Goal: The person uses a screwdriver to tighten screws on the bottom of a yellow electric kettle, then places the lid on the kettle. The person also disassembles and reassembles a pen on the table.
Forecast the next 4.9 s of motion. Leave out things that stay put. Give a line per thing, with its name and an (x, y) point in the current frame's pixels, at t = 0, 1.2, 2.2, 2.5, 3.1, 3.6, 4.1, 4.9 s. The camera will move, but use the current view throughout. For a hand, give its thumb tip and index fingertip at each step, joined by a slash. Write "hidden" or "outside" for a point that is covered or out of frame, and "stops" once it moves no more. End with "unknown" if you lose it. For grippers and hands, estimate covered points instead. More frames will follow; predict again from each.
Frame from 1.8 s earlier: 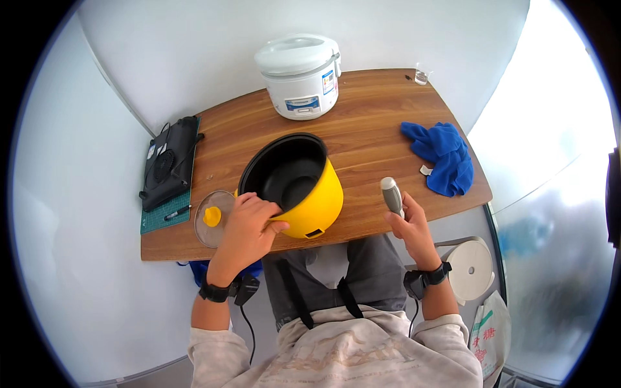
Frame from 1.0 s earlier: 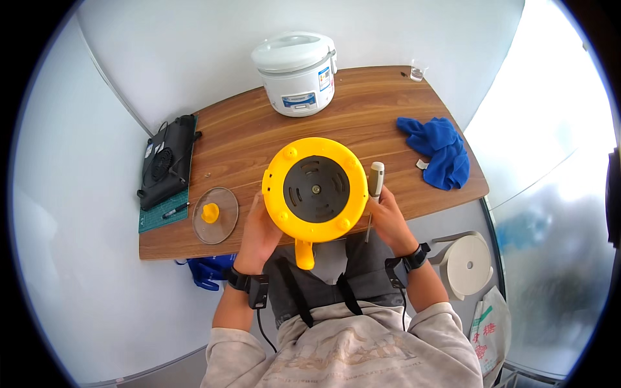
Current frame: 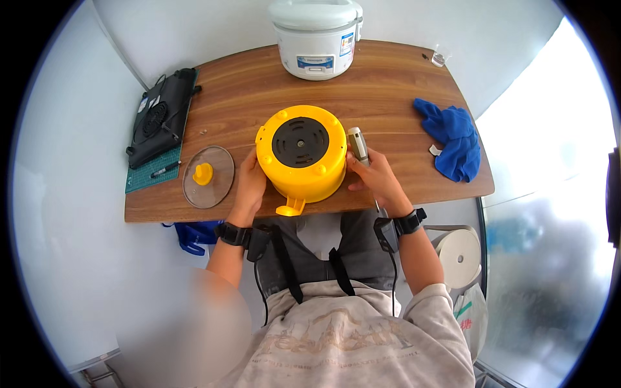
gray and white screwdriver: (362, 156) (379, 97) (309, 91) (305, 93) (307, 102) (317, 93) (307, 104) (311, 99)
left hand: (267, 153)/(274, 145) (281, 121)/(297, 117) (298, 137)/(310, 137) (296, 135)/(307, 139) (297, 135)/(308, 137) (302, 143)/(312, 139) (309, 143)/(312, 139) (309, 139)/(312, 137)
right hand: (346, 152)/(344, 147) (376, 89)/(389, 57) (309, 93)/(305, 63) (306, 98)/(299, 72) (312, 106)/(300, 85) (326, 87)/(312, 69) (314, 105)/(300, 88) (319, 99)/(305, 84)

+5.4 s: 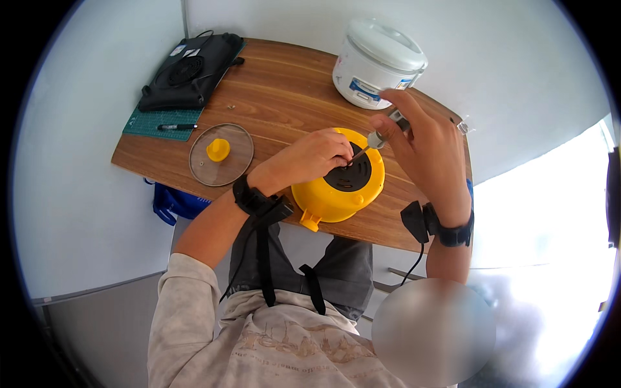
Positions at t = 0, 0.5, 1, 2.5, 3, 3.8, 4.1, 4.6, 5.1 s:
gray and white screwdriver: (381, 136) (380, 138) (379, 135) (383, 138) (395, 143) (376, 133) (380, 134) (376, 130) (386, 132)
right hand: (372, 123)/(390, 110) (376, 118)/(393, 113) (379, 126)/(390, 111) (381, 128)/(400, 117) (393, 127)/(415, 125) (375, 127)/(390, 110) (378, 126)/(391, 110) (372, 124)/(383, 100) (386, 118)/(396, 102)

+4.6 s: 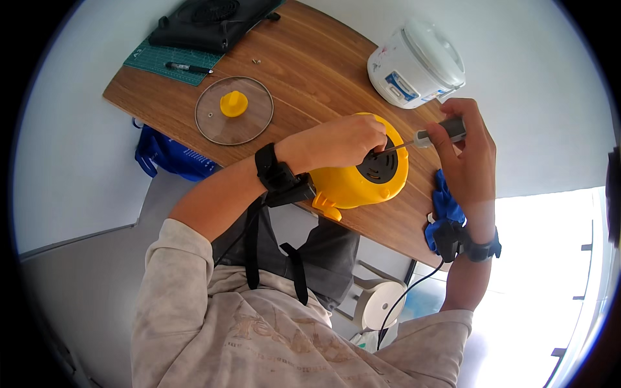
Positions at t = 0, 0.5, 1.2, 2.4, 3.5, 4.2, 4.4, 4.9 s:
right hand: (427, 129)/(445, 111) (439, 128)/(451, 117) (435, 129)/(451, 128) (434, 137)/(452, 129) (424, 143)/(450, 137) (432, 138)/(454, 132) (429, 135)/(452, 124) (429, 132)/(450, 127)

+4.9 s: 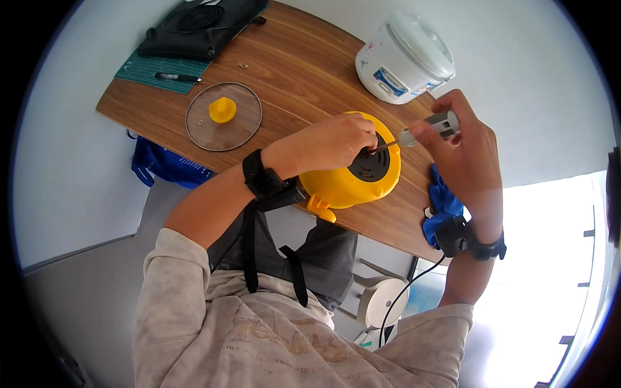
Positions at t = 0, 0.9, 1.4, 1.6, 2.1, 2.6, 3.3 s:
gray and white screwdriver: (415, 134) (419, 132) (418, 133) (416, 133) (419, 128) (428, 123) (432, 128)
right hand: (415, 125)/(437, 118) (420, 122)/(440, 109) (412, 127)/(436, 107) (412, 121)/(438, 103) (419, 123)/(439, 91) (422, 121)/(446, 104) (424, 126)/(453, 111)

